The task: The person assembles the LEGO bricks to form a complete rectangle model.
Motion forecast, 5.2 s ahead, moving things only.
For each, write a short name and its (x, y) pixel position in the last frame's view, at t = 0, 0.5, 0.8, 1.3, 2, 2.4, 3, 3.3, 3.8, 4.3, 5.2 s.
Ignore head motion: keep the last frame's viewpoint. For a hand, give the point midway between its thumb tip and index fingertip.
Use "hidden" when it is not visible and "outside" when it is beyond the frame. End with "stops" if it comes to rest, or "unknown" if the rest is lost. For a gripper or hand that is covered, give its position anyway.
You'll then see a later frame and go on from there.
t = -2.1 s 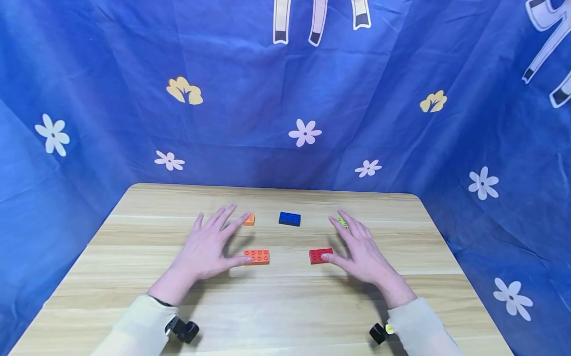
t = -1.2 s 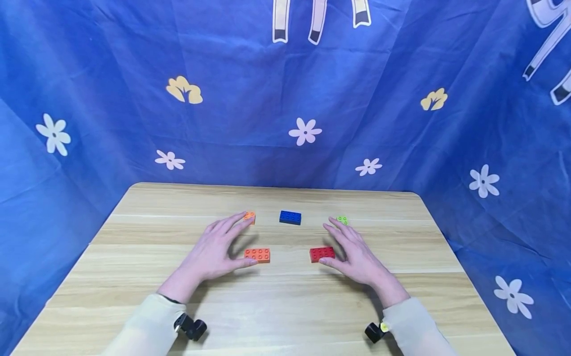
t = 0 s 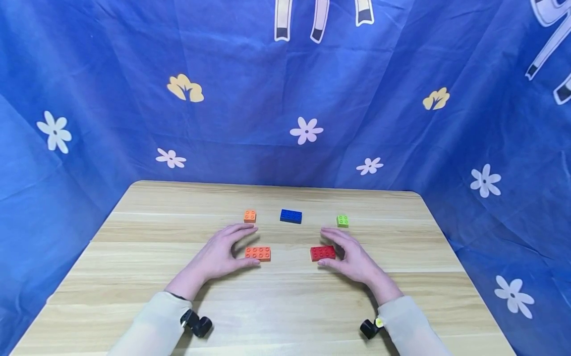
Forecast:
long orange LEGO brick: (258, 254) (258, 254) (258, 254) (258, 254) (259, 253) (264, 250) (269, 249) (271, 249) (273, 249) (275, 247) (280, 248)
red LEGO brick: (323, 253) (323, 253) (323, 253) (323, 253) (323, 253) (321, 251) (316, 250) (313, 249) (309, 249) (307, 247) (304, 248)
left hand: (243, 246) (243, 248) (243, 251) (243, 253) (244, 254) (249, 252) (254, 250) (256, 251) (258, 250) (260, 249) (266, 249)
right hand: (305, 248) (305, 250) (305, 252) (305, 253) (305, 253) (303, 253) (297, 252) (294, 251) (291, 250) (289, 249) (285, 249)

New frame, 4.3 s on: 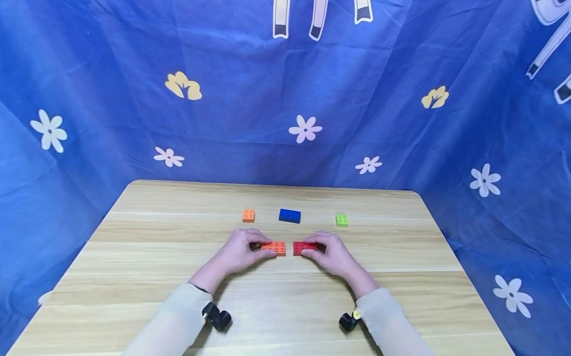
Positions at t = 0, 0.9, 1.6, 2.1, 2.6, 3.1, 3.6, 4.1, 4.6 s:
right hand: (287, 249) (284, 248) (284, 247) (288, 232) (285, 218) (279, 215) (278, 216) (281, 213) (283, 214)

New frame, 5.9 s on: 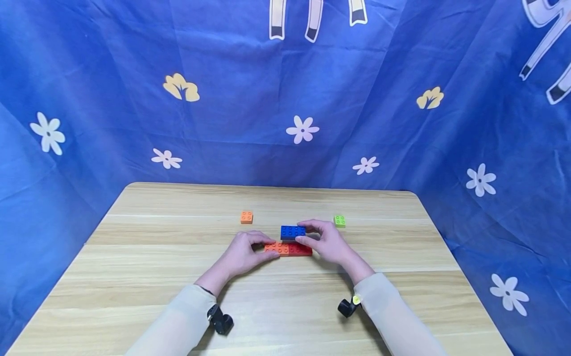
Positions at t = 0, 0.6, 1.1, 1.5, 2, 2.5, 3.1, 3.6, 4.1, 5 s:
blue LEGO brick: (294, 232) (292, 239) (292, 243) stops
right hand: (282, 233) (280, 240) (279, 244) (278, 245) stops

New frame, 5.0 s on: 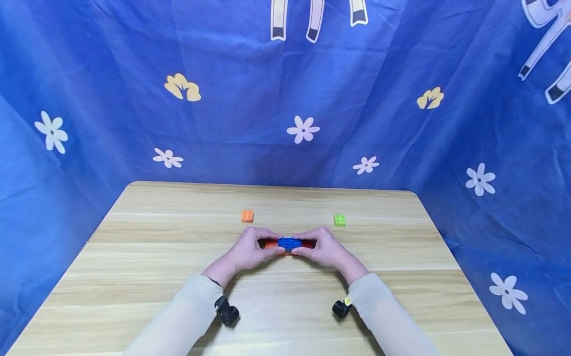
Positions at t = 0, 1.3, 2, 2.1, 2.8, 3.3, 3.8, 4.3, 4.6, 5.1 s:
small lime green LEGO brick: (339, 220) (339, 220) (339, 220) (339, 220) (339, 220) (340, 219) (336, 218) (329, 224) (324, 229) (316, 235)
right hand: (275, 246) (299, 226) (317, 212) (319, 213) (323, 219) (321, 219) (317, 219) (310, 225) (304, 229) (296, 238)

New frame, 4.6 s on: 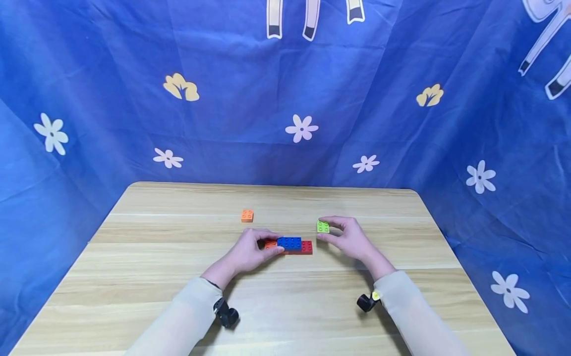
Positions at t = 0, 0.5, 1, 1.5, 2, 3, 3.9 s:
small lime green LEGO brick: (323, 227) (315, 234) (307, 238) stops
left hand: (268, 244) (268, 245) (267, 244) (267, 244) (267, 244) (267, 245) (260, 232)
right hand: (304, 229) (295, 237) (287, 241) stops

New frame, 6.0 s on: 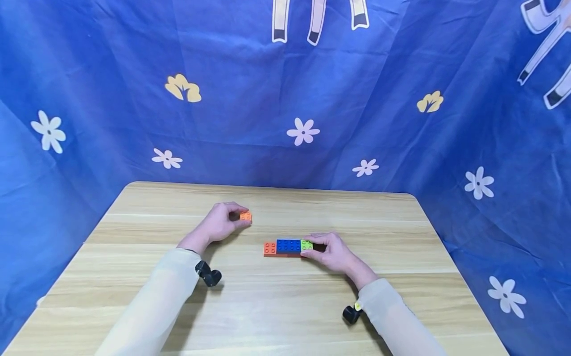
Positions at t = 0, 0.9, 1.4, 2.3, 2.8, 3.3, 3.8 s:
small square orange LEGO brick: (246, 217) (248, 212) (253, 215) (262, 235) (269, 244) stops
left hand: (234, 217) (235, 212) (242, 216) (251, 235) (258, 245) stops

